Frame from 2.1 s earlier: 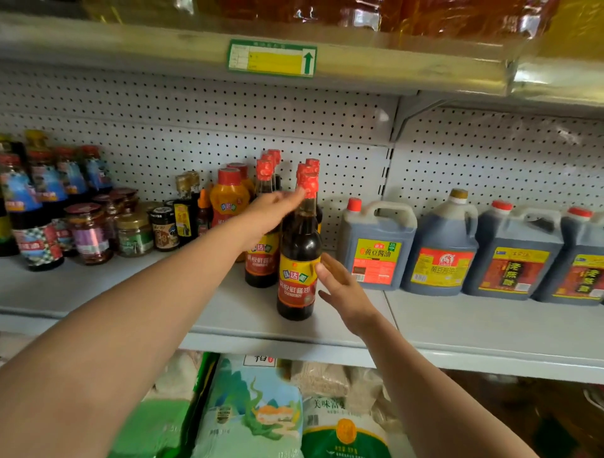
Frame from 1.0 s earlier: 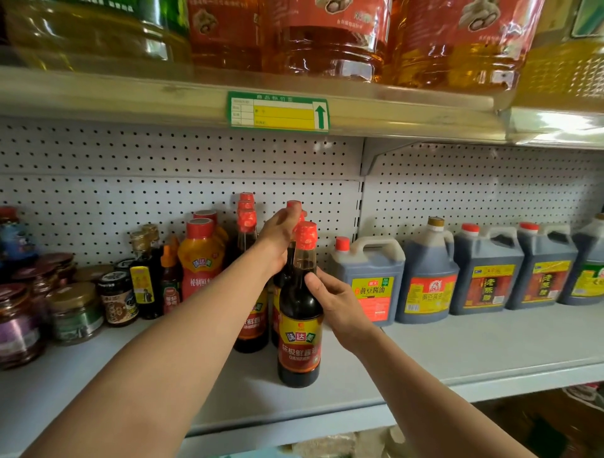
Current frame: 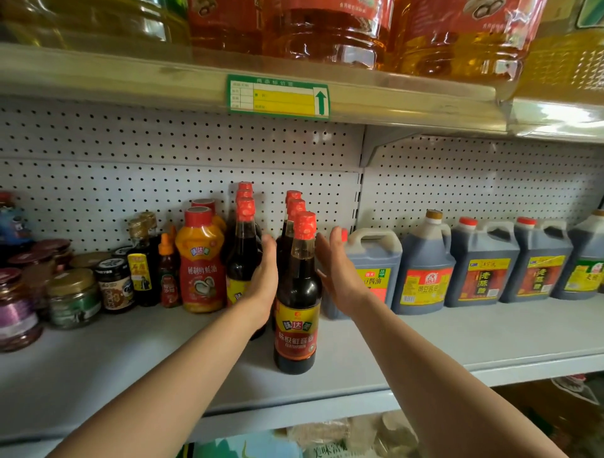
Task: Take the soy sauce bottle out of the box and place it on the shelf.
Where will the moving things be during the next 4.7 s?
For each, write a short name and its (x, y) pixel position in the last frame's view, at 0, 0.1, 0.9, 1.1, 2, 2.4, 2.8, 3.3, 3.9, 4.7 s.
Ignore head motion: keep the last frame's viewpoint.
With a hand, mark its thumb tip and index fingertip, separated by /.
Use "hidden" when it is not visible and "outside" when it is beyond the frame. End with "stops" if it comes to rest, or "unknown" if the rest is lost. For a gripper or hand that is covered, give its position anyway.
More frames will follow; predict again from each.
red-capped glass soy sauce bottle: (298, 302) (298, 303) (306, 300) (305, 300) (306, 302) (307, 300) (301, 292) (294, 277) stops
red-capped glass soy sauce bottle: (284, 260) (284, 257) (285, 257) (286, 254) (287, 275) (287, 275) (281, 266) (273, 253) stops
red-capped glass soy sauce bottle: (287, 236) (287, 236) (287, 236) (287, 236) hidden hidden hidden hidden hidden (273, 232)
left hand: (270, 232)/(280, 241) (271, 246)/(283, 248) (278, 256)/(274, 255) (281, 258)/(274, 254) (314, 242)/(321, 208) (316, 240)/(322, 209) (310, 237)/(318, 208) (301, 224)/(306, 200) (314, 184)/(304, 185) (288, 180)/(295, 189)
right hand: (329, 225)/(307, 229) (321, 239)/(302, 245) (329, 250)/(299, 255) (323, 250)/(298, 258) (304, 341)/(310, 309) (306, 337)/(311, 307) (300, 327)/(309, 298) (292, 310)/(300, 285) stops

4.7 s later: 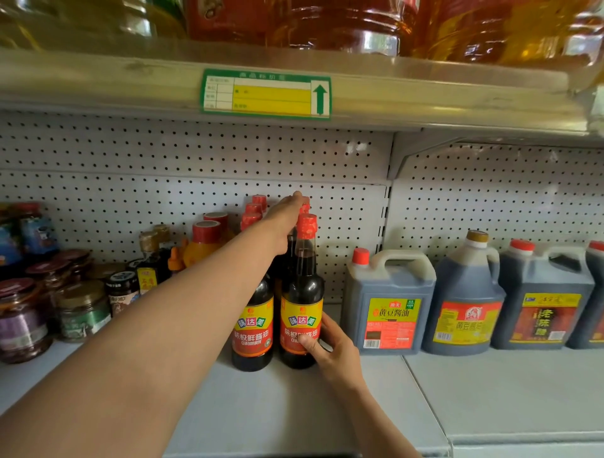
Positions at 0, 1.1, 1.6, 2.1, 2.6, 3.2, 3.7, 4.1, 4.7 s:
left hand: (302, 194)/(310, 203) (318, 208)/(322, 204) (310, 208)/(317, 205) (321, 195)/(316, 197) (339, 229)/(331, 212) (370, 327)/(340, 310) (363, 326)/(332, 310) stops
right hand: (300, 338)/(311, 310) (300, 343)/(312, 315) (301, 340)/(311, 314) (301, 339)/(310, 315) (368, 326)/(369, 328) (415, 323)/(416, 318) (411, 324)/(411, 313) (407, 325)/(410, 312) (405, 329)/(411, 314)

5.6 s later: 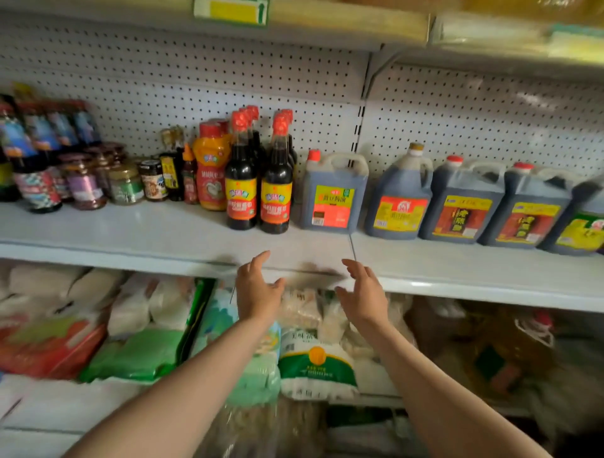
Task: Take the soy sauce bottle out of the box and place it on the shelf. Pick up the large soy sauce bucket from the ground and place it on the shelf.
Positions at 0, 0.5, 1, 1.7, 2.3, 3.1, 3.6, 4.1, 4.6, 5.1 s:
left hand: (282, 280)/(268, 254) (261, 397)/(254, 359) outside outside outside outside outside outside outside outside
right hand: (339, 289)/(343, 262) (316, 409)/(328, 369) outside outside outside outside outside outside outside outside

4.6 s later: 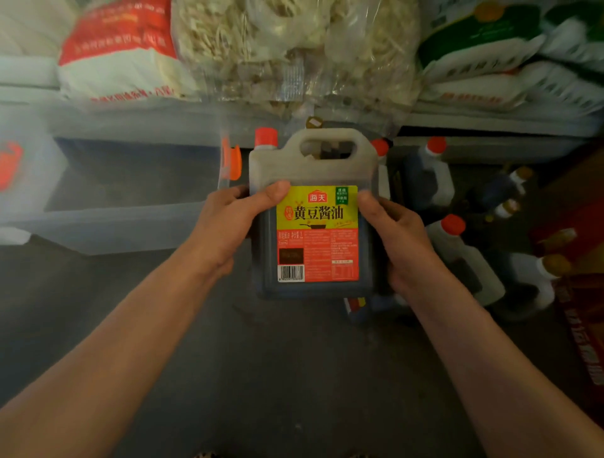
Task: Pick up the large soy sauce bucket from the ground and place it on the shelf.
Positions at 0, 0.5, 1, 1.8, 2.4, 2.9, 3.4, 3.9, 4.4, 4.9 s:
large soy sauce jug with yellow-red label: (316, 219) (321, 184) outside hidden hidden hidden hidden hidden hidden hidden
left hand: (289, 191)/(287, 196) (295, 162)/(294, 174) outside/(323, 41) unknown
right hand: (359, 197)/(346, 196) (362, 171)/(347, 178) (479, 12)/(424, 74) unknown

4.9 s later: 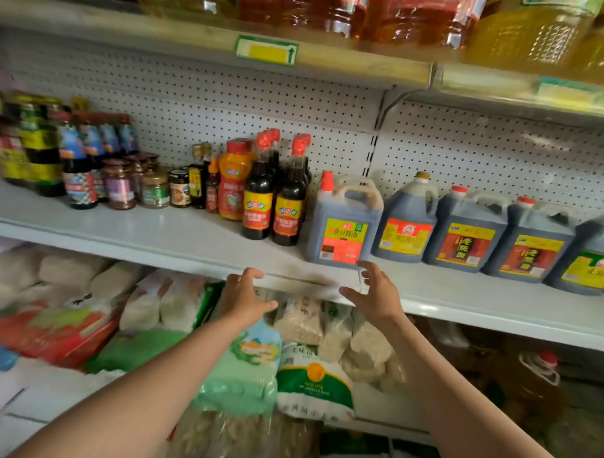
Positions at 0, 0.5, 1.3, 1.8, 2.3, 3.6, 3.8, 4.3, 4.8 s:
large soy sauce jug with yellow-red label: outside outside outside outside outside outside outside outside (208, 434)
left hand: (277, 304)/(262, 279) (216, 373)/(215, 336) outside outside outside outside outside outside (200, 365)/(207, 367)
right hand: (340, 291)/(357, 265) (262, 389)/(287, 345) outside outside outside outside outside outside (212, 441)/(235, 414)

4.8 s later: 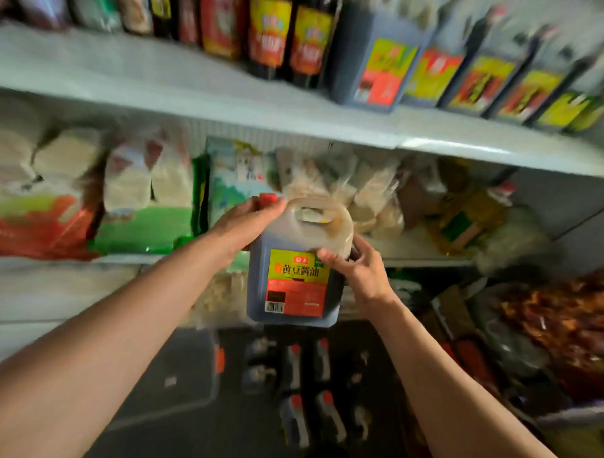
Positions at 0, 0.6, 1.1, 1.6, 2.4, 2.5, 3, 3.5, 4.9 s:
large soy sauce jug with yellow-red label: (377, 59) (377, 59) (377, 59) (377, 59) (381, 9) (380, 8) (376, 8) (373, 7) outside
large soy sauce jug with yellow-red label: (298, 263) (443, 65) (415, 60) (412, 58) (419, 49) (419, 49) (414, 53) (405, 47) (384, 34)
left hand: (289, 201)/(280, 209) (424, 63)/(407, 15) (402, 55)/(396, 5) (399, 49)/(388, 4) (395, 69)/outside (390, 78)/outside (385, 96)/outside (380, 85)/outside (364, 73)/outside
right hand: (317, 261)/(325, 242) (456, 67)/(459, 43) (417, 82)/(423, 55) (414, 81)/(421, 48) (408, 89)/outside (405, 94)/(449, 1) (398, 107)/(437, 11) (389, 97)/(425, 4) (373, 71)/outside

